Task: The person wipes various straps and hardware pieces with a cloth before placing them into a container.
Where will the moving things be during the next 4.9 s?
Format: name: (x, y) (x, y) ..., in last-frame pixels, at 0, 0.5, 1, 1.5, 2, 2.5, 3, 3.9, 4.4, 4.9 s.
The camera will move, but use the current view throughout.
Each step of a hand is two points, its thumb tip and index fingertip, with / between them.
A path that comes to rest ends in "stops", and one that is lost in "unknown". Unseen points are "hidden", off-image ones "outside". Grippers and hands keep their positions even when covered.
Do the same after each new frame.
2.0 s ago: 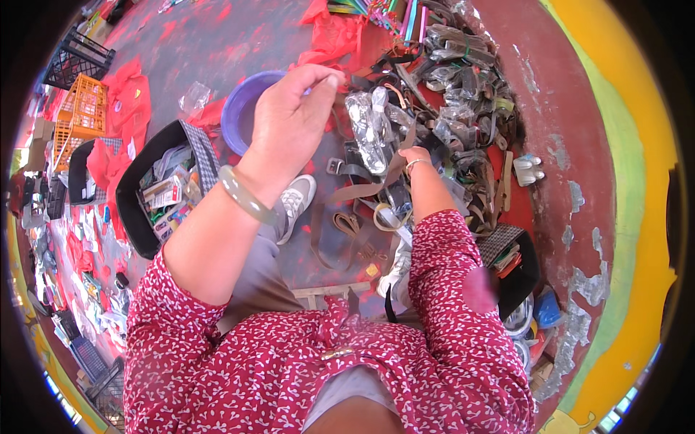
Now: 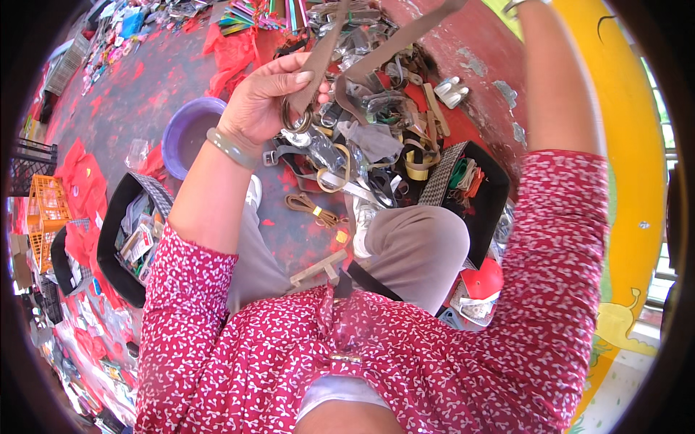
brown belt with ring buckle: (375, 60) (333, 94) (301, 76) (344, 98) (312, 94) (284, 87) (313, 113) (304, 111) (310, 108) (314, 133)
grey cloth: (371, 141) (362, 135) (391, 91) (407, 99) (351, 97) (335, 101) (354, 39) (300, 146) (318, 155) (305, 147)
left hand: (306, 74)/(330, 57) (296, 102)/(307, 87) (295, 95)/(311, 63) (327, 118)/(341, 95) (329, 96)/(330, 80) (297, 99)/(299, 80) (317, 130)/(326, 115) (302, 116)/(305, 97) (316, 114)/(317, 98) (313, 67)/(324, 60)
right hand: outside (368, 144)/(375, 133) (399, 85)/(399, 84) (417, 86)/(413, 87) (362, 74)/(353, 71) (373, 86)/(378, 82) (341, 86)/(345, 82) (309, 129)/(300, 121) (312, 129)/(303, 119) (306, 98)/(294, 96)

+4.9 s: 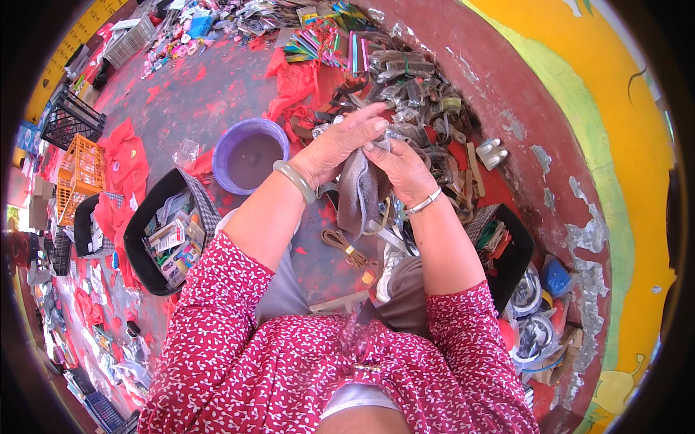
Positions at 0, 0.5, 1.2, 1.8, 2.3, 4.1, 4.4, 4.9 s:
brown belt with ring buckle: (369, 179) (386, 134) (382, 135) (357, 132) (343, 134) (367, 144) (380, 163) (431, 126)
grey cloth: (358, 190) (366, 189) (369, 190) (367, 198) (374, 206) (381, 231) (405, 261) (417, 166)
left hand: (380, 121)/(387, 114) (394, 143)/(400, 123) (378, 114)/(403, 130) (348, 94)/(375, 112) (303, 74)/(331, 86) (349, 74)/(368, 87) (335, 71)/(355, 80) (406, 92)/(439, 122)
right hand: (368, 147)/(357, 142) (389, 146)/(375, 136) (372, 150)/(361, 144) (362, 156)/(354, 156) (363, 173)/(363, 181) (376, 200)/(374, 202) (408, 239)/(402, 235) (436, 131)/(426, 123)

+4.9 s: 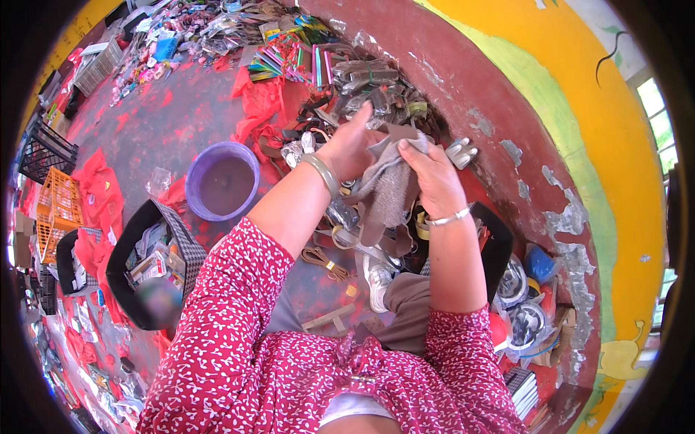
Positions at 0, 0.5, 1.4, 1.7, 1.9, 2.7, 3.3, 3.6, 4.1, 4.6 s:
brown belt with ring buckle: (397, 137) (371, 123) (391, 167) (391, 129) (393, 139) (363, 129) (353, 162) (340, 188) (389, 150) (355, 141)
grey cloth: (388, 179) (365, 180) (410, 251) (414, 208) (392, 185) (353, 194) (352, 246) (352, 282) (375, 203) (347, 212)
left hand: (370, 105)/(405, 132) (368, 101)/(383, 111) (345, 97)/(353, 102) (334, 97)/(357, 115) (395, 117)/(412, 146) (359, 99)/(369, 109) (346, 101)/(353, 110) (330, 103)/(339, 111) (396, 117)/(412, 137) (351, 103)/(361, 116)
right hand: (403, 143)/(393, 135) (369, 140)/(363, 139) (416, 219)/(406, 212) (436, 168)/(426, 162) (410, 145)/(404, 142) (360, 145)/(355, 143) (353, 206)/(348, 213) (339, 254)/(337, 258) (384, 165)/(375, 167) (350, 164)/(344, 167)

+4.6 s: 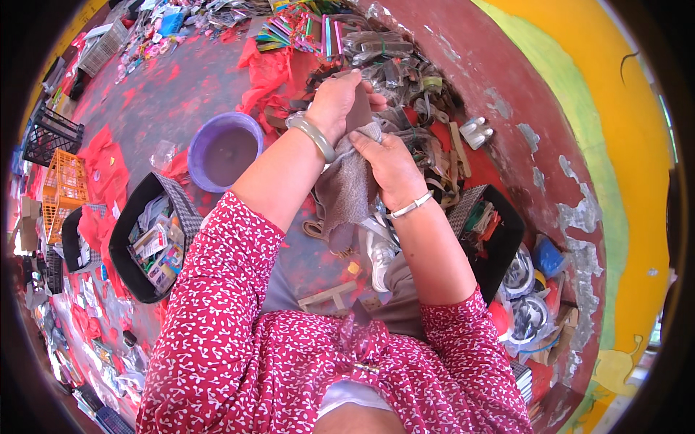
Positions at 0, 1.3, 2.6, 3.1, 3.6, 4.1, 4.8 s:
brown belt with ring buckle: (359, 111) (360, 121) (328, 103) (344, 133) (381, 185) (385, 176) (369, 179)
grey cloth: (346, 187) (364, 220) (405, 155) (438, 128) (396, 108) (393, 100) (389, 119)
left hand: (357, 70)/(368, 85) (319, 51)/(352, 67) (300, 55)/(318, 55) (359, 110)/(370, 100) (400, 161)/(418, 142) (402, 151)/(417, 125) (386, 127)/(403, 129)
right hand: (352, 135)/(345, 138) (372, 182)/(361, 184) (439, 129)/(431, 124) (475, 117)/(458, 103) (405, 114)/(403, 115) (395, 126)/(395, 111) (410, 155)/(391, 118)

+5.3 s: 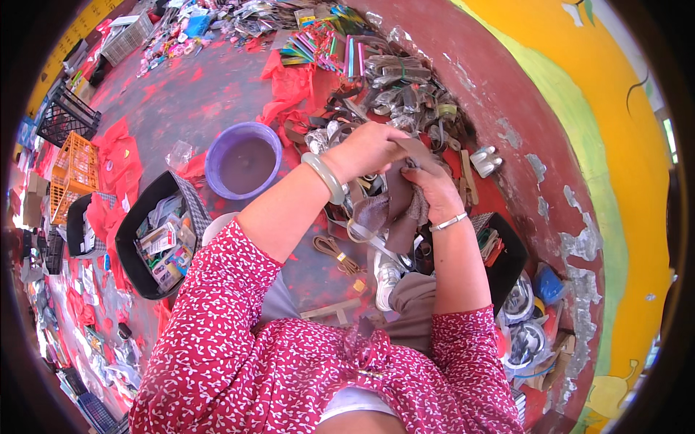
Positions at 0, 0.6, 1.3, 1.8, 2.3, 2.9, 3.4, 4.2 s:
brown belt with ring buckle: (402, 190) (396, 147) (395, 205) (416, 201) (427, 173) (425, 188) (420, 130) (406, 112)
grey cloth: (413, 206) (437, 168) (439, 147) (437, 159) (444, 146) (446, 156) (452, 153) (412, 162)
left hand: (412, 151)/(409, 150) (396, 112)/(418, 117) (427, 167)/(433, 170) (437, 199)/(428, 211) (433, 175)/(425, 189) (441, 191)/(426, 210) (424, 146)/(428, 163) (424, 116)/(435, 123)
right hand: (408, 169)/(400, 158) (461, 150)/(450, 137) (441, 152)/(453, 130) (469, 138)/(459, 134) (474, 140)/(459, 127) (488, 142)/(475, 134) (496, 137)/(468, 121) (410, 142)/(410, 130)

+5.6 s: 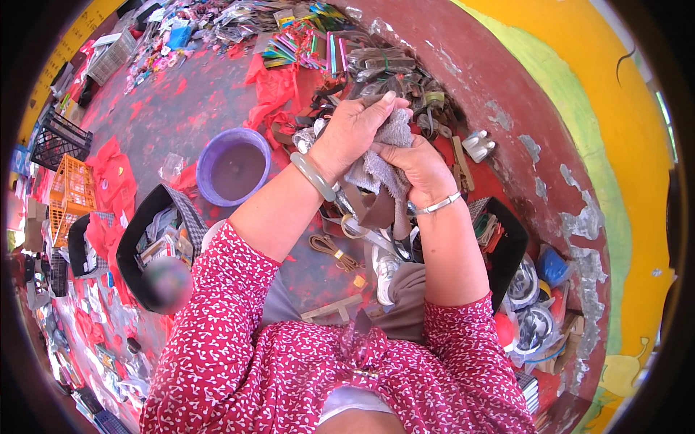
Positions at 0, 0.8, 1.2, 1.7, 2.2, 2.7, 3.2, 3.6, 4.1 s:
brown belt with ring buckle: (369, 202) (309, 140) (378, 107) (386, 111) (359, 121) (353, 129) (371, 201) (383, 124) (353, 134)
grey cloth: (384, 157) (358, 208) (389, 173) (393, 157) (371, 183) (395, 207) (412, 161) (378, 184) (390, 212)
left hand: (390, 96)/(405, 108) (263, 56)/(287, 55) (320, 81)/(363, 99) (397, 103)/(412, 114) (352, 70)/(370, 81) (307, 65)/(330, 69) (415, 113)/(434, 129) (388, 89)/(405, 100) (322, 60)/(341, 63)
right hand: (375, 144)/(371, 132) (351, 227)/(356, 223) (392, 162)/(385, 154) (385, 146)/(382, 136) (359, 175)/(356, 165) (387, 202)/(382, 194) (407, 150)/(403, 139) (375, 171)/(368, 155) (380, 214)/(376, 197)

